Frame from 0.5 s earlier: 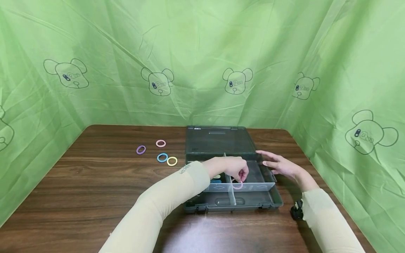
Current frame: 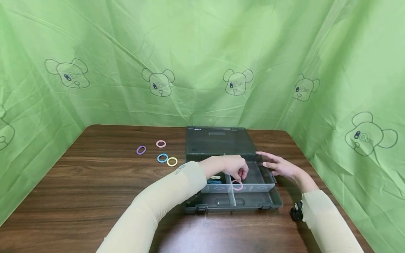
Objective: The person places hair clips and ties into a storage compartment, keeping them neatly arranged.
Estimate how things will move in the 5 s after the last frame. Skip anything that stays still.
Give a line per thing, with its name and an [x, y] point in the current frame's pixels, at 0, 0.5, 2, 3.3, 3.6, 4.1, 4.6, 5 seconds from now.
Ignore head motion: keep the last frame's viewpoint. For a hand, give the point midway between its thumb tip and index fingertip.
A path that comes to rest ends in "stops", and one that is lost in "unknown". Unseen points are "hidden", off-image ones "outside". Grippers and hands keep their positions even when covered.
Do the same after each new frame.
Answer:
left hand: [241, 181] [238, 172] [179, 155] [170, 160] [170, 161] [169, 160] [171, 160] [175, 157]

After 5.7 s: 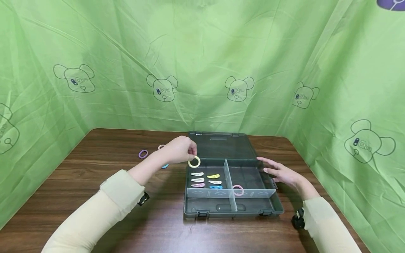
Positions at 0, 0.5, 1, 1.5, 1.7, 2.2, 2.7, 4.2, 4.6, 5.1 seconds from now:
yellow hair tie: [194, 162] [210, 158] [228, 164] [242, 173] [244, 175] [250, 183] [248, 189] stops
left hand: [192, 157] [210, 154] [227, 160] [242, 169] [246, 172] [253, 182] [251, 188] [237, 180] [229, 177] [211, 171]

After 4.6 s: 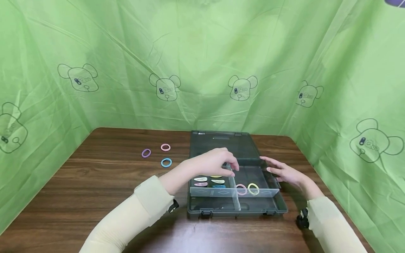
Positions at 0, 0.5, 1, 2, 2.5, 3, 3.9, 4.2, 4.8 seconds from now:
blue hair tie: [166, 162] [166, 162] [166, 162] [166, 162] [166, 162] [167, 163] [166, 163] [166, 161] [176, 158]
left hand: [235, 175] [218, 168] [190, 159] [162, 153] [161, 158] [164, 160] [164, 161] [164, 158] [174, 155]

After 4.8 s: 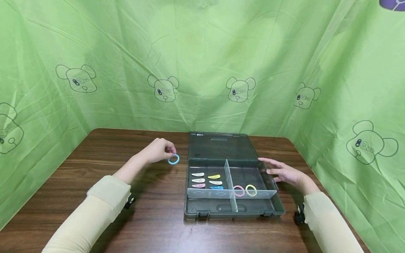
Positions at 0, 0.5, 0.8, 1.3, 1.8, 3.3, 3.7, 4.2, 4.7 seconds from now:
blue hair tie: [173, 159] [194, 158] [206, 159] [225, 161] [242, 162] [240, 180] stops
left hand: [172, 156] [193, 154] [205, 155] [225, 157] [243, 158] [243, 177] [241, 178] [242, 179] [245, 177]

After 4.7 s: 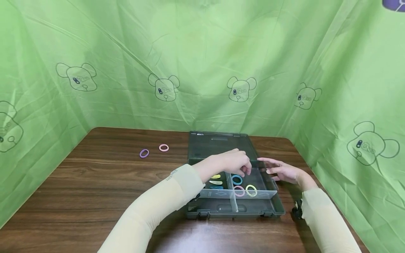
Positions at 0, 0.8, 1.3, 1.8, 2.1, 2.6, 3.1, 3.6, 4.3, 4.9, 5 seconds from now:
left hand: [245, 177] [225, 171] [201, 166] [172, 159] [160, 155] [147, 150] [143, 152] [142, 153] [142, 152] [147, 151] [149, 150]

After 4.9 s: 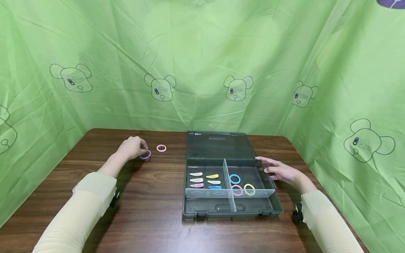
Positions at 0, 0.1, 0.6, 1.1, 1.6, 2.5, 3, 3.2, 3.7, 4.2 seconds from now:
purple hair tie: [146, 155] [147, 154] [156, 150] [169, 145] [188, 146] [219, 149] [236, 154] [241, 157] [248, 165] [248, 173]
left hand: [143, 152] [145, 151] [155, 147] [168, 141] [188, 142] [219, 145] [237, 149] [243, 153] [251, 162] [251, 172]

